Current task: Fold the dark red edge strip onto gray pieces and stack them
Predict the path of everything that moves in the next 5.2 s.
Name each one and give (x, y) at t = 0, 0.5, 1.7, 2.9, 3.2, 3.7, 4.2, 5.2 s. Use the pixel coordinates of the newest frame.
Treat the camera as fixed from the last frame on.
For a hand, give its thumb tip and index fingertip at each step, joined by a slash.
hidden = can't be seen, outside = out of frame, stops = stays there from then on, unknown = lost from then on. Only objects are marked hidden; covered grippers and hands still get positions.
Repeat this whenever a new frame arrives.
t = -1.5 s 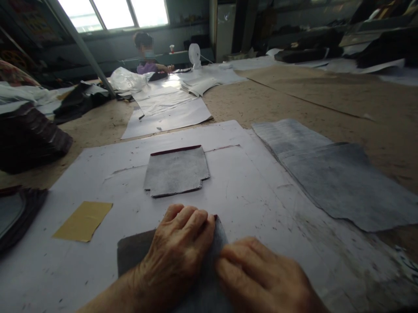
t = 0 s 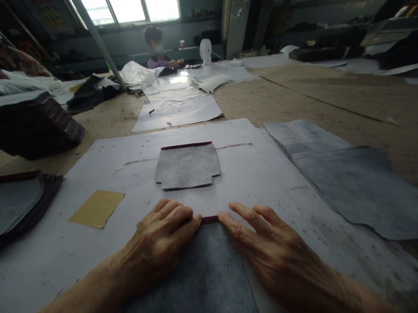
gray fabric piece with dark red edge: (193, 274) (186, 271) (175, 271) (169, 259) (166, 261) (166, 259) (157, 264) (161, 267)
left hand: (188, 225)/(206, 219) (188, 226)/(205, 219) (163, 228)/(181, 226) (140, 232)/(158, 229) (129, 228)/(149, 225) (132, 236)/(151, 226) (114, 271)/(136, 252) (114, 281)/(142, 250)
right hand: (250, 236)/(222, 222) (252, 214)/(233, 212) (200, 233)/(190, 221) (167, 236)/(160, 232) (173, 232)/(160, 225) (164, 230)/(152, 227) (163, 228)/(139, 225) (163, 228)/(134, 225)

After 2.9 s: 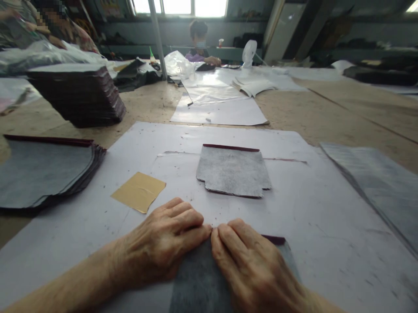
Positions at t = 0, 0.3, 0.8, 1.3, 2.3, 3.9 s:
gray fabric piece with dark red edge: (229, 278) (226, 280) (225, 277) (217, 282) (220, 285) (220, 245)
left hand: (191, 234)/(209, 236) (179, 226)/(200, 228) (182, 236)/(202, 230) (166, 272)/(190, 258) (163, 282)/(195, 257) (193, 226)/(188, 235)
right hand: (229, 251)/(209, 239) (232, 246)/(210, 231) (222, 241)/(202, 231) (216, 237)/(189, 225) (215, 237)/(185, 224) (269, 229)/(275, 245)

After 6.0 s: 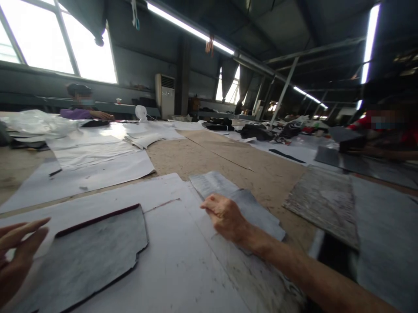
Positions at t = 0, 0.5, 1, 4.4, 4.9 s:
gray fabric piece with dark red edge: (256, 217) (255, 226) (265, 225) hidden hidden
right hand: (205, 209)/(200, 208) (242, 217)/(221, 207) (233, 223)/(230, 202) unknown

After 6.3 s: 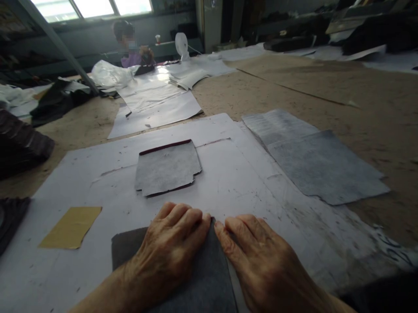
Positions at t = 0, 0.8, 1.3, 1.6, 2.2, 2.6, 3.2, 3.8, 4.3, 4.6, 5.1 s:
gray fabric piece with dark red edge: (180, 274) (180, 273) (177, 275) (176, 276) (173, 278) (171, 278) (163, 275) (155, 273) (151, 270) (146, 270) (143, 268)
right hand: (239, 245)/(213, 233) (234, 236)/(212, 226) unknown

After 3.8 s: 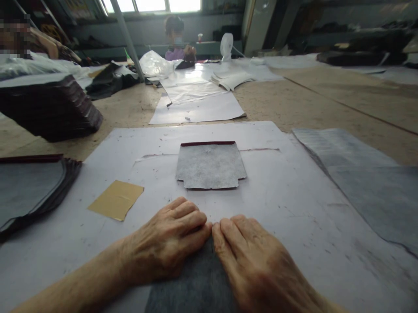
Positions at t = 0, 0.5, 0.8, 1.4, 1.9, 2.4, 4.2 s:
gray fabric piece with dark red edge: (206, 276) (203, 273) (200, 272) (201, 269) (199, 262) (201, 262) (202, 229)
left hand: (199, 237)/(215, 235) (176, 229)/(198, 224) (178, 233)/(193, 230) (164, 226)/(182, 222) (145, 253)/(164, 247) (148, 260)/(170, 237) (156, 212)/(162, 208)
right hand: (234, 247)/(212, 232) (225, 246)/(203, 226) (210, 241)/(194, 231) (204, 238)/(181, 224) (200, 235)/(173, 220) (200, 231)/(170, 219) (249, 213)/(256, 229)

